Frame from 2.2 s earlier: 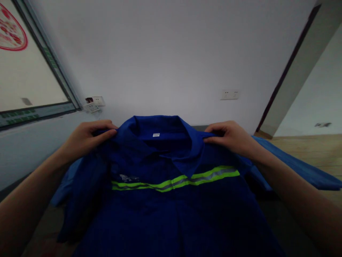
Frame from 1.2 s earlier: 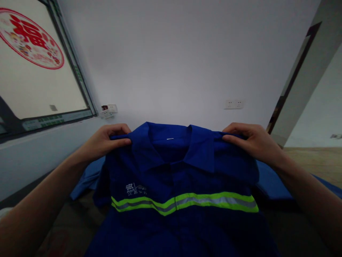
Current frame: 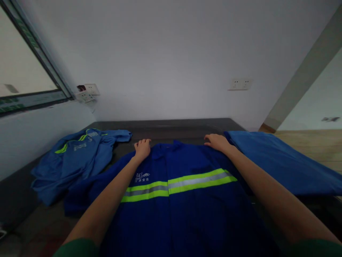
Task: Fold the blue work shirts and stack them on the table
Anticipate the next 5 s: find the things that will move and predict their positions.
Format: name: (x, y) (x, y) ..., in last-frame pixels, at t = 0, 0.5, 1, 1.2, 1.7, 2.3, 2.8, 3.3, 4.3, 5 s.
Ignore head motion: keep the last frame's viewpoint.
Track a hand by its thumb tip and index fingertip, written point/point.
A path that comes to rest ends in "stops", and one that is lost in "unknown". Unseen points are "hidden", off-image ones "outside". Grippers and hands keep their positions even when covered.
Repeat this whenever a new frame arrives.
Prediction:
dark blue work shirt with reflective stripe: (168, 191) (169, 194) (169, 195) (170, 197) stops
left hand: (148, 144)/(150, 141) (153, 150)/(154, 146) (152, 148)/(153, 146) (155, 143)/(155, 141) (160, 144)/(161, 143) (153, 139)/(155, 141) (155, 145)/(154, 144) (155, 145)/(154, 143) (155, 145)/(153, 148) (157, 146)/(156, 147)
right hand: (204, 142)/(205, 139) (233, 157)/(233, 165) (239, 150)/(245, 146) (214, 143)/(219, 142) (176, 146)/(177, 143) (179, 141)/(178, 140) (180, 141)/(179, 140) (180, 141)/(179, 141) (179, 143)/(179, 144) (176, 150)/(176, 141)

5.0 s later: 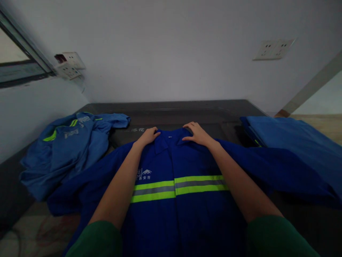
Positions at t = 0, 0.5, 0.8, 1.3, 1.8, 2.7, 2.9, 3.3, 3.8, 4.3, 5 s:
left hand: (159, 133)/(158, 134) (160, 132)/(159, 133) (167, 131)/(167, 125) (190, 146)/(189, 136) (189, 131)/(185, 136) unknown
right hand: (182, 140)/(183, 128) (181, 151)/(182, 136) (190, 136)/(189, 128) (208, 139)/(208, 138) (196, 136)/(195, 134) (195, 133)/(195, 134) (196, 132)/(198, 135) (284, 160)/(271, 150) (320, 176)/(299, 169) (334, 139)/(319, 135) (293, 193)/(286, 167)

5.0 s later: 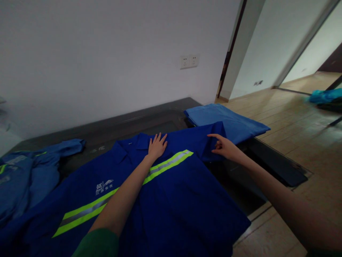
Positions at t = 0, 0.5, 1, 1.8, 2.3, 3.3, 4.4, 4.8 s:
left hand: (167, 141)/(166, 134) (168, 144)/(168, 134) (160, 132)/(160, 134) (154, 131)/(152, 130) (154, 125)/(153, 128) (173, 133)/(172, 136) (173, 130)/(173, 131) (173, 131)/(170, 132)
right hand: (212, 150)/(207, 136) (241, 156)/(245, 152) (227, 132)/(231, 133) (223, 121)/(221, 118) (221, 118)/(220, 117) (213, 131)/(210, 126) (191, 178)/(185, 175) (199, 172)/(198, 166)

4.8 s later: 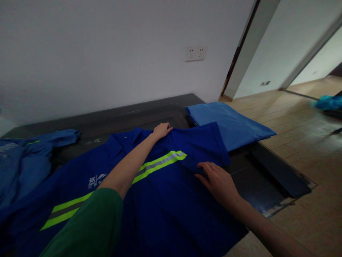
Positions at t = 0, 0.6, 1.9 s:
left hand: (172, 128)/(169, 129) (172, 126)/(171, 126) (187, 135)/(186, 127)
right hand: (196, 174)/(195, 167) (199, 176)/(191, 172) (214, 121)/(214, 119)

